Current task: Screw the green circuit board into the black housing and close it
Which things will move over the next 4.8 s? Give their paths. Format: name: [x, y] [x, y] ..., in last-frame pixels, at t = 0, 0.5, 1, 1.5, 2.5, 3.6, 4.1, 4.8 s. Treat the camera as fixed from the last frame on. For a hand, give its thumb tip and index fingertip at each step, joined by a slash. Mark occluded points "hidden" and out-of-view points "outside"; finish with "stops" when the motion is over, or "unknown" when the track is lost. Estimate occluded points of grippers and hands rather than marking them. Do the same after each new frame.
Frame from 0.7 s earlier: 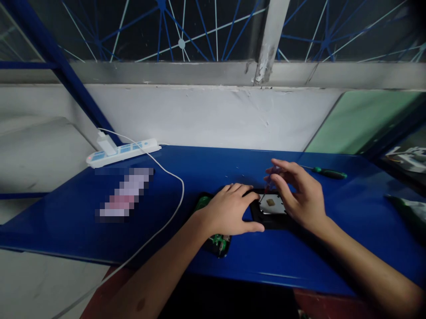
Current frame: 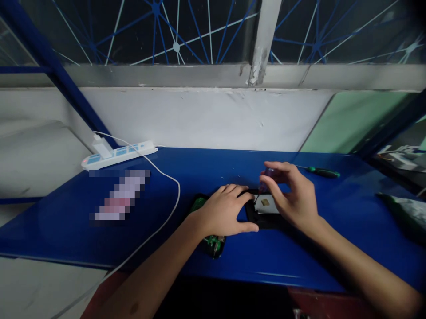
green circuit board: [212, 241] [212, 241] [212, 241] [207, 227] [240, 208] [242, 207] [242, 203] [245, 204]
black housing shell: [211, 245] [211, 245] [211, 245] [208, 229] [241, 212] [242, 216] [242, 212] [244, 217]
black housing cover with metal plate and label: [268, 208] [278, 207] [310, 204] stops
screwdriver with clear and red handle: [264, 183] [297, 154] [291, 165] [273, 199] hidden hidden hidden hidden
left hand: [260, 231]/[257, 199] [267, 229]/[263, 199] [267, 232]/[255, 187] [195, 264]/[208, 196] [241, 234]/[232, 183] [240, 235]/[227, 180] [240, 235]/[225, 176] [239, 232]/[230, 174]
right hand: [263, 179]/[266, 166] [292, 154]/[296, 140] [279, 161]/[277, 154] [261, 178]/[259, 173] [256, 221]/[248, 190] [267, 218]/[254, 197] [263, 211]/[257, 187] [267, 213]/[261, 184]

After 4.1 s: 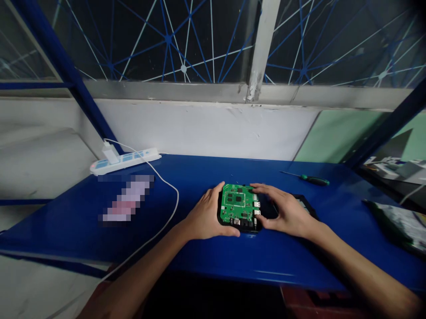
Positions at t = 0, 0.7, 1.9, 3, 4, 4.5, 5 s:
green circuit board: [240, 206] [242, 207] [243, 203] [254, 201] [246, 194] stops
left hand: [238, 237]/[224, 181] [237, 233]/[229, 180] [238, 228]/[229, 185] [245, 218]/[259, 180] [233, 211]/[227, 173] [236, 220]/[233, 181] [237, 218]/[233, 181]
right hand: [259, 215]/[253, 192] [263, 215]/[257, 189] [255, 226]/[257, 178] [254, 229]/[275, 172] [256, 216]/[268, 168] [257, 221]/[270, 167] [257, 220]/[271, 167]

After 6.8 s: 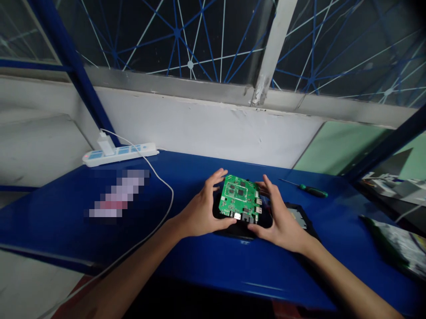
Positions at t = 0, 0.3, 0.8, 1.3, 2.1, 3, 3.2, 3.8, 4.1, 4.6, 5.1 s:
green circuit board: [239, 198] [238, 201] [236, 203] [234, 207] [239, 206] [235, 214] [235, 214] [233, 216] stops
left hand: [234, 223]/[222, 171] [230, 224]/[226, 177] [231, 223]/[229, 185] [231, 232]/[226, 193] [233, 234]/[225, 180] [228, 251]/[229, 188] [228, 251]/[228, 192] [228, 250]/[230, 200] [229, 253]/[229, 207] [229, 250]/[229, 208] [229, 249]/[229, 206]
right hand: [250, 226]/[265, 176] [250, 226]/[263, 177] [252, 229]/[262, 180] [258, 220]/[256, 183] [258, 221]/[261, 180] [255, 227]/[254, 187] [256, 227]/[254, 188] [254, 226]/[249, 192] [255, 218]/[252, 189] [284, 204]/[281, 185] [307, 244]/[298, 201]

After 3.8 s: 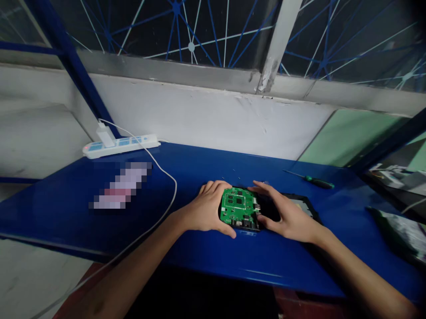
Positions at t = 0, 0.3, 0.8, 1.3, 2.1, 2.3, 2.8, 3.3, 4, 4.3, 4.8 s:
black housing shell: [241, 212] [242, 211] [242, 211] [240, 210] [245, 225] stops
black housing cover with metal plate and label: [300, 209] [300, 209] [300, 209] [302, 214] [276, 193] [249, 192] [246, 198] [244, 197] [251, 195] [265, 197] [274, 190]
left hand: [234, 240]/[235, 191] [234, 242]/[234, 198] [235, 240]/[234, 199] [235, 239]/[234, 197] [243, 233]/[234, 175] [242, 227]/[227, 165] [244, 229]/[236, 169] [242, 219]/[237, 174] [241, 218]/[242, 174] [250, 216]/[269, 175] [266, 231]/[255, 158]
right hand: [260, 217]/[254, 183] [261, 208]/[257, 180] [290, 195]/[287, 176] [312, 234]/[304, 192] [280, 215]/[293, 165] [256, 215]/[266, 164] [251, 225]/[264, 172] [250, 223]/[261, 171] [252, 223]/[268, 169] [253, 223]/[275, 167] [250, 233]/[270, 165]

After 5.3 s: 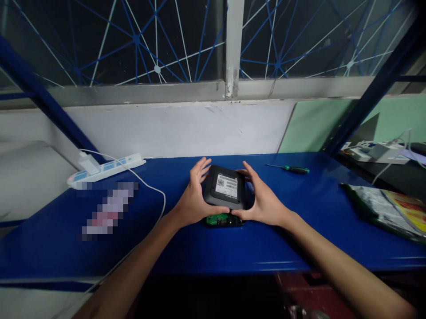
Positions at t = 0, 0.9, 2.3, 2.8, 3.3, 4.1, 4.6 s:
black housing cover with metal plate and label: [226, 187] [223, 194] [224, 203] stops
left hand: [230, 215]/[206, 159] [222, 217]/[211, 176] [223, 230]/[218, 184] [224, 233]/[218, 187] [222, 226]/[218, 190] [222, 216]/[220, 192] [224, 222]/[221, 191]
right hand: [234, 215]/[243, 162] [235, 219]/[238, 166] [236, 228]/[230, 178] [237, 228]/[230, 179] [236, 229]/[230, 180] [237, 229]/[230, 182] [235, 228]/[230, 185]

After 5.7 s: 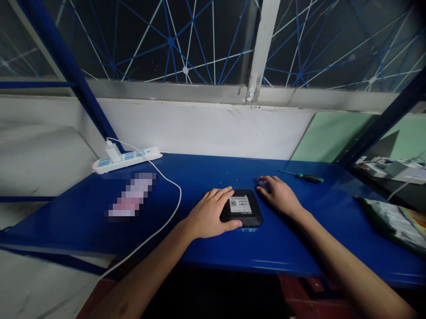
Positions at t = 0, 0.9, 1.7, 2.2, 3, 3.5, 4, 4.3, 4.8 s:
screwdriver with clear and red handle: [263, 185] [262, 169] [242, 164] [262, 175] [266, 176] stops
left hand: [242, 224]/[236, 192] [243, 231]/[237, 193] stops
right hand: [259, 186]/[258, 180] [266, 162]/[271, 159] [248, 157]/[253, 154] [270, 166]/[271, 162] [273, 166]/[272, 162] [272, 166]/[270, 163] [271, 166]/[272, 160] [270, 165]/[275, 162] [270, 165]/[279, 166]

